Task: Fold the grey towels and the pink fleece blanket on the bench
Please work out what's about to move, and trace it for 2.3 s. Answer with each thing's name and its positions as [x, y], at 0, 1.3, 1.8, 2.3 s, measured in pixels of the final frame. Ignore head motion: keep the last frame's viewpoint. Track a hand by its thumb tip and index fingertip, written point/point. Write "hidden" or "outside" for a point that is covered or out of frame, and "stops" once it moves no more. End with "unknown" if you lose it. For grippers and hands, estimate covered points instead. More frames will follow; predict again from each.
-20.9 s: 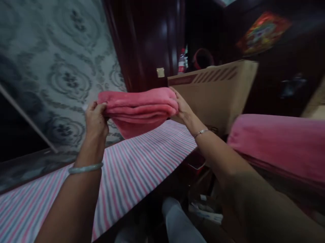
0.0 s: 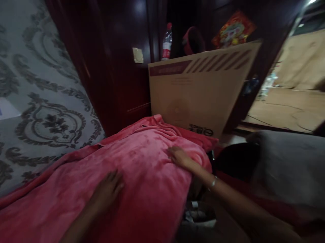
grey towel: [292, 169] hidden [225, 153] [125, 238]
left hand: [118, 184]/[119, 174] [134, 215]/[136, 199] outside/[73, 229] unknown

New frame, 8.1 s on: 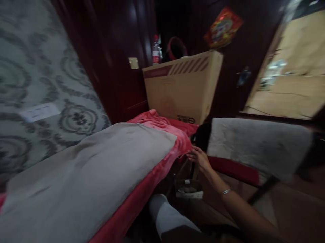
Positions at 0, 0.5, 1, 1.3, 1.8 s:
grey towel: [256, 145] [242, 128] [227, 109] [119, 147] [114, 197]

